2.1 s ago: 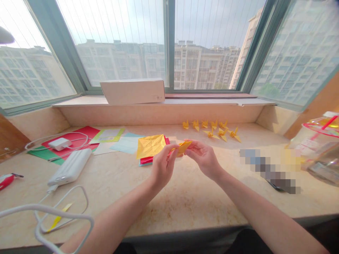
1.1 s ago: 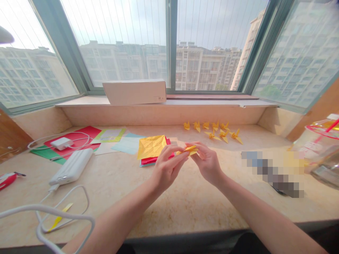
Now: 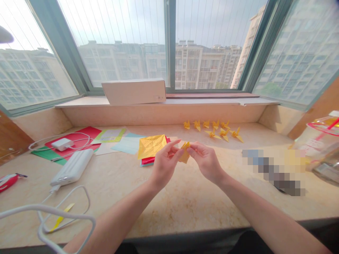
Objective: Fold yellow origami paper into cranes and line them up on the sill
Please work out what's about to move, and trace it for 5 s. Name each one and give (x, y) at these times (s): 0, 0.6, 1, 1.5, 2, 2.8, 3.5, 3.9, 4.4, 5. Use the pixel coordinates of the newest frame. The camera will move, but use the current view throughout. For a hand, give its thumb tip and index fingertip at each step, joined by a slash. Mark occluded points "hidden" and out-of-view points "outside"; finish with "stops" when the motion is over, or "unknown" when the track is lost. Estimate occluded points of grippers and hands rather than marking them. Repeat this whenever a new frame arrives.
partly folded yellow paper crane: (185, 152) (183, 146) (182, 144) (184, 143) (185, 143) (186, 145) (184, 145) (185, 144) (185, 149) (186, 147)
right hand: (188, 150)/(182, 147) (187, 150)/(189, 141) (187, 151)/(187, 147) (189, 150)/(189, 143) (190, 148)/(188, 140) (190, 148)/(194, 142) (189, 149)/(189, 145) (188, 149)/(187, 147) (188, 150)/(188, 147) (189, 150)/(189, 147)

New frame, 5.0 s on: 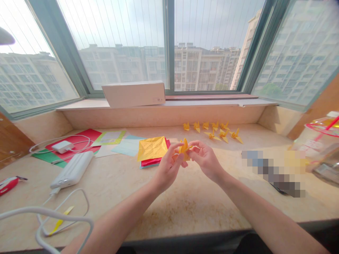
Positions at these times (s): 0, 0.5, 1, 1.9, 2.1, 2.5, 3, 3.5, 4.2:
partly folded yellow paper crane: (184, 149) (185, 148) (183, 147) (182, 148) (182, 148) (187, 151) (187, 153) (189, 152) (191, 151)
left hand: (184, 155)/(184, 147) (184, 155)/(184, 147) (184, 155)/(183, 147) (182, 153)/(176, 143) (184, 154)/(177, 142) (187, 160)/(180, 141) (183, 160)/(182, 142) (184, 159)/(180, 141) (188, 161)/(183, 141)
right hand: (188, 152)/(188, 149) (188, 150)/(191, 148) (187, 152)/(185, 150) (186, 154)/(186, 143) (189, 149)/(185, 145) (192, 145)/(187, 149) (190, 147)/(185, 149) (198, 142)/(192, 144) (199, 139)/(195, 141)

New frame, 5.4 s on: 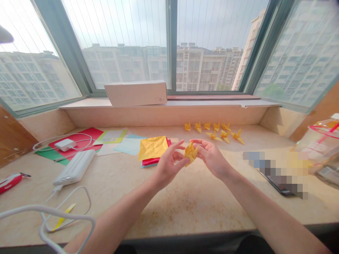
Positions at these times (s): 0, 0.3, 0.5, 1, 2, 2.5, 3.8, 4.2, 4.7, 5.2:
partly folded yellow paper crane: (191, 152) (190, 152) (183, 147) (183, 146) (183, 148) (185, 146) (186, 148) (186, 149) (187, 148) (191, 146)
left hand: (189, 160)/(185, 142) (190, 160)/(188, 148) (185, 154)/(183, 152) (186, 152)/(185, 151) (182, 150)/(178, 149) (185, 154)/(182, 149) (185, 153)/(180, 151) (185, 153)/(181, 150) (182, 152)/(180, 151) (181, 152)/(180, 155)
right hand: (194, 145)/(191, 143) (194, 145)/(190, 141) (192, 148)/(191, 137) (188, 155)/(184, 151) (186, 156)/(186, 143) (190, 150)/(188, 144) (188, 153)/(187, 147) (190, 151)/(188, 148) (195, 145)/(192, 146) (204, 139)/(201, 140)

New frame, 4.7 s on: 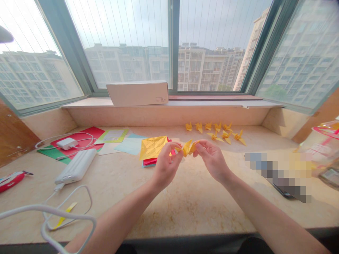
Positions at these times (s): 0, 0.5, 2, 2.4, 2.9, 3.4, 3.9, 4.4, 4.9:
left hand: (183, 152)/(181, 151) (182, 152)/(182, 155) (188, 157)/(186, 154) (186, 154)/(182, 153) (182, 152)/(182, 149) (184, 151)/(184, 152) (183, 151)/(180, 145) stops
right hand: (197, 145)/(193, 146) (205, 139)/(202, 140) (188, 153)/(187, 152) (186, 159)/(185, 153) (188, 154)/(189, 149) (192, 155)/(186, 155) (190, 154)/(191, 146) (189, 160)/(184, 150) (187, 162)/(181, 150)

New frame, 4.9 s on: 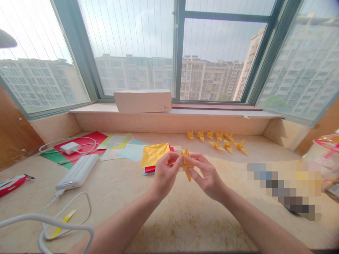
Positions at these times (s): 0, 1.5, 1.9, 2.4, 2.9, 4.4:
left hand: (185, 158)/(183, 160) (183, 155)/(183, 158) (182, 154)/(184, 156) (184, 159)/(184, 160) (189, 163)/(189, 163) (194, 171)/(193, 165)
right hand: (191, 171)/(184, 158) (191, 167)/(186, 160) (192, 165)/(187, 158) (188, 166)/(185, 161) (188, 166)/(187, 160) (192, 160)/(192, 163)

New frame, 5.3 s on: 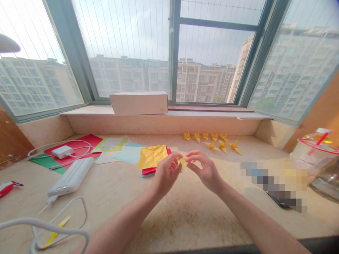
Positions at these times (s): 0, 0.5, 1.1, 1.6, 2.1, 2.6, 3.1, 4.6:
partly folded yellow paper crane: (183, 162) (190, 159) (186, 158) (185, 161) (186, 166) (183, 160) (184, 158) (185, 156)
left hand: (182, 164)/(183, 159) (186, 168)/(187, 158) (184, 163)/(183, 162) (186, 163)/(183, 159) (186, 161)/(180, 151) (180, 155)/(182, 165) (182, 159)/(183, 162) (183, 159)/(181, 158)
right hand: (188, 165)/(187, 163) (193, 160)/(191, 159) (190, 163)/(191, 163) (189, 161)/(187, 157) (189, 162)/(189, 155) (190, 162)/(185, 161) (191, 159)/(185, 158) (191, 159)/(190, 157)

